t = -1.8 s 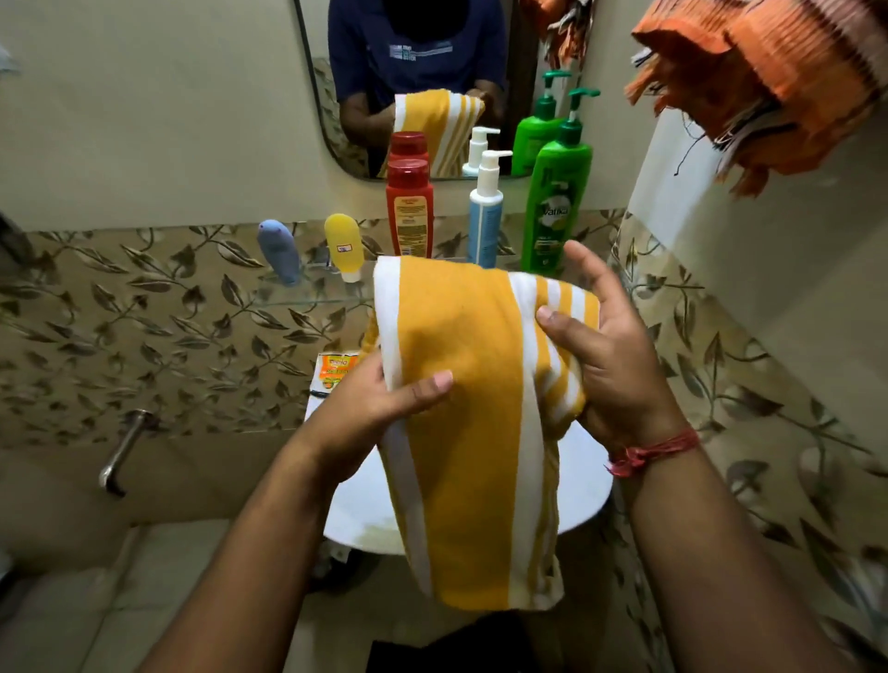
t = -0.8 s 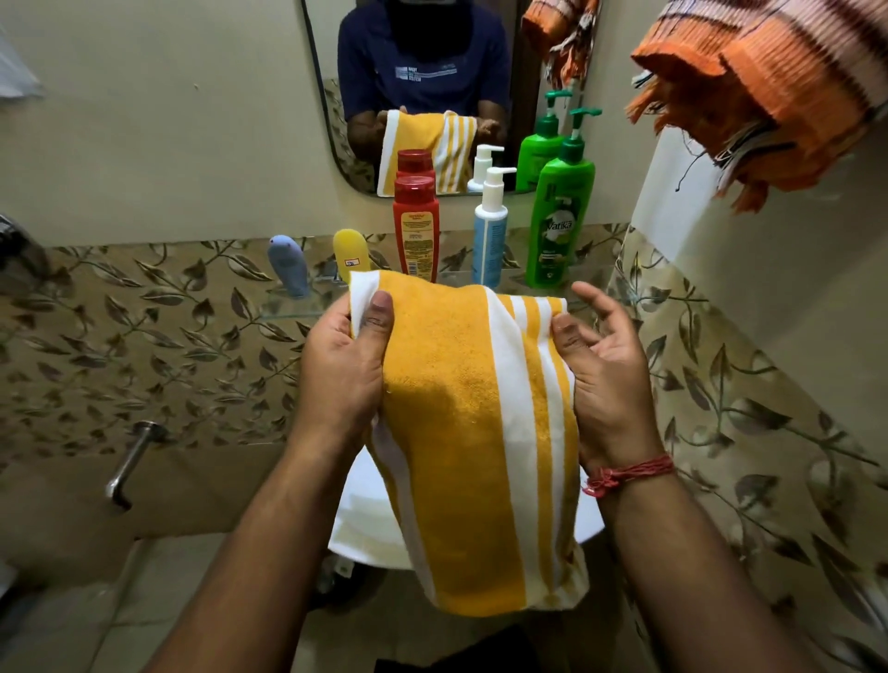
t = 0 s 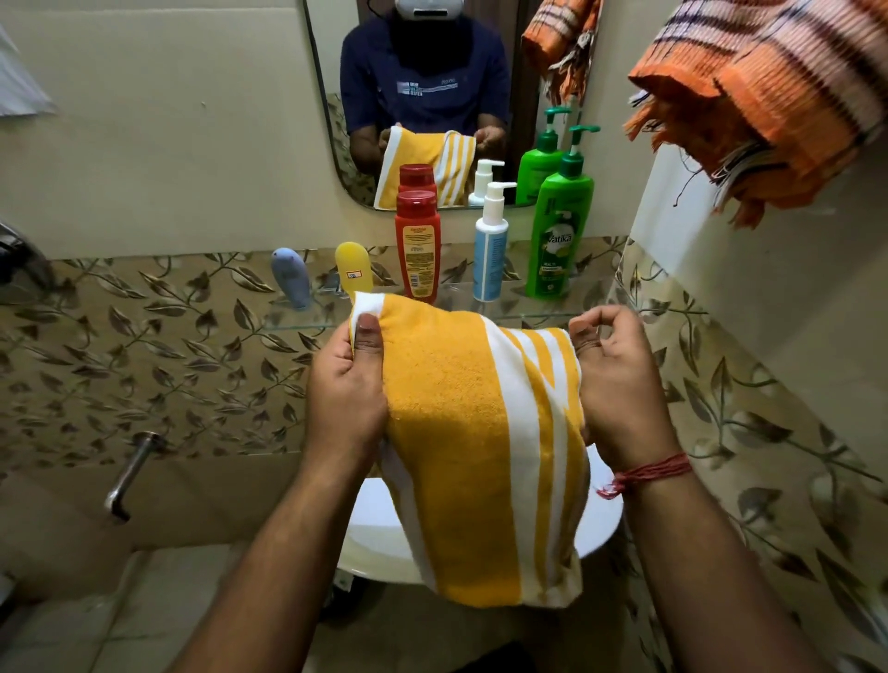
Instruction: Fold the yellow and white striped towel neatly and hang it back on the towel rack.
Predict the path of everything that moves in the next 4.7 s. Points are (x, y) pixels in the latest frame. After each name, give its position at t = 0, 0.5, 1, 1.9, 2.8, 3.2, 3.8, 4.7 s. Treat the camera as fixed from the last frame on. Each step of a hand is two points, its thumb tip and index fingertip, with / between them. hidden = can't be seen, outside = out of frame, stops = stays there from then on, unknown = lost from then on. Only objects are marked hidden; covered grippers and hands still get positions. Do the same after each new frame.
yellow and white striped towel: (479, 447) (466, 468) (457, 432) (469, 400) (462, 388) (436, 350) (416, 308) (431, 389)
left hand: (363, 308)/(396, 326) (414, 335)/(404, 308) (413, 332)/(411, 291) (389, 310)/(398, 278) (413, 290)/(425, 238) (367, 249)/(393, 205) (321, 191)/(341, 138) (417, 241)/(426, 212)
right hand: (575, 316)/(576, 320) (539, 330)/(556, 288) (529, 340)/(548, 279) (551, 324)/(551, 246) (557, 298)/(562, 232) (489, 381)/(534, 310) (465, 471)/(462, 466) (507, 276)/(525, 249)

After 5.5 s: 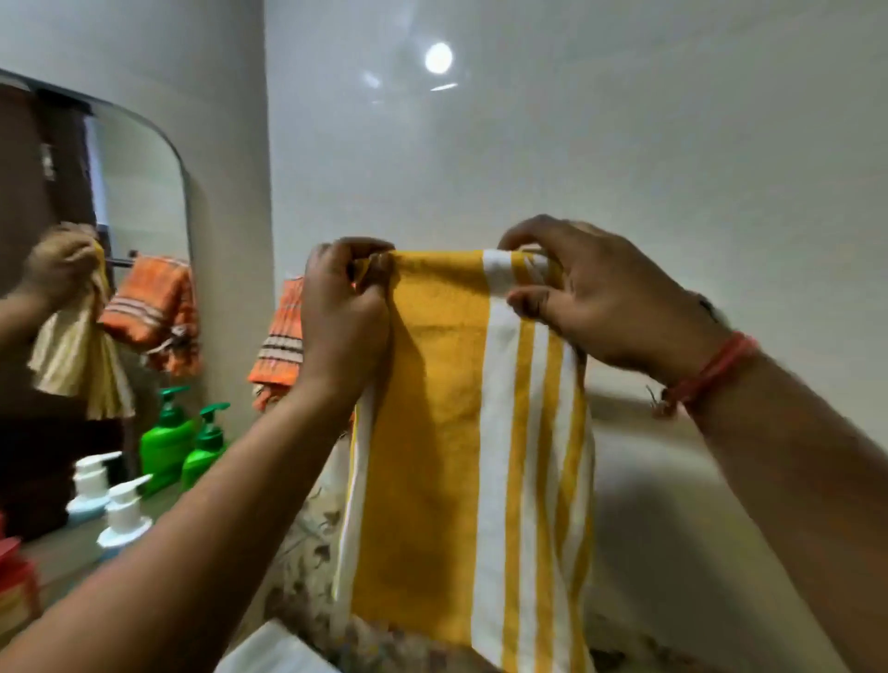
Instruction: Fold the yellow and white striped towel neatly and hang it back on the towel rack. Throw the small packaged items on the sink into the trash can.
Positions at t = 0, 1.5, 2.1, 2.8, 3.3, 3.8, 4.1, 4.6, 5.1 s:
yellow and white striped towel: (469, 451) (502, 410) (497, 404) (510, 383) (474, 401) (490, 411) (490, 411) hidden hidden
left hand: (382, 261)/(391, 250) (542, 277)/(535, 291) (522, 277)/(510, 302) (491, 342)/(501, 289) (474, 392)/(467, 290) (357, 467)/(337, 392) (263, 595)/(219, 534) outside outside
right hand: (509, 296)/(499, 250) (524, 346)/(515, 320) (546, 358)/(551, 330) (613, 358)/(601, 329) (531, 346)/(566, 272) (346, 460)/(371, 392) (269, 586)/(279, 514) outside outside

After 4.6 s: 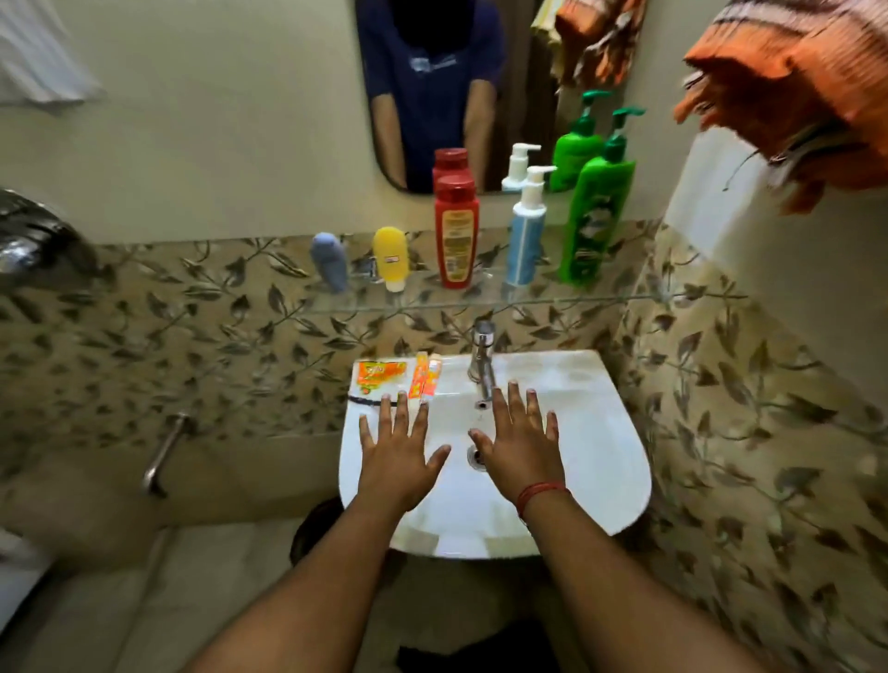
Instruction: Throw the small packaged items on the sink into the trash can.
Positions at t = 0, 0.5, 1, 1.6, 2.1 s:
orange and clear snack packet: (380, 380) (380, 380) (379, 380) (268, 443) (250, 513)
small flattened orange carton: (425, 376) (425, 376) (422, 376) (307, 409) (292, 511)
left hand: (448, 440)/(422, 397) (371, 419)/(349, 395) (366, 389)/(354, 393) (259, 466)/(264, 469) (241, 537)/(245, 533)
right hand: (474, 425)/(497, 383) (411, 421)/(434, 390) (418, 391)/(418, 406) (310, 433)/(304, 440) (301, 531)/(296, 531)

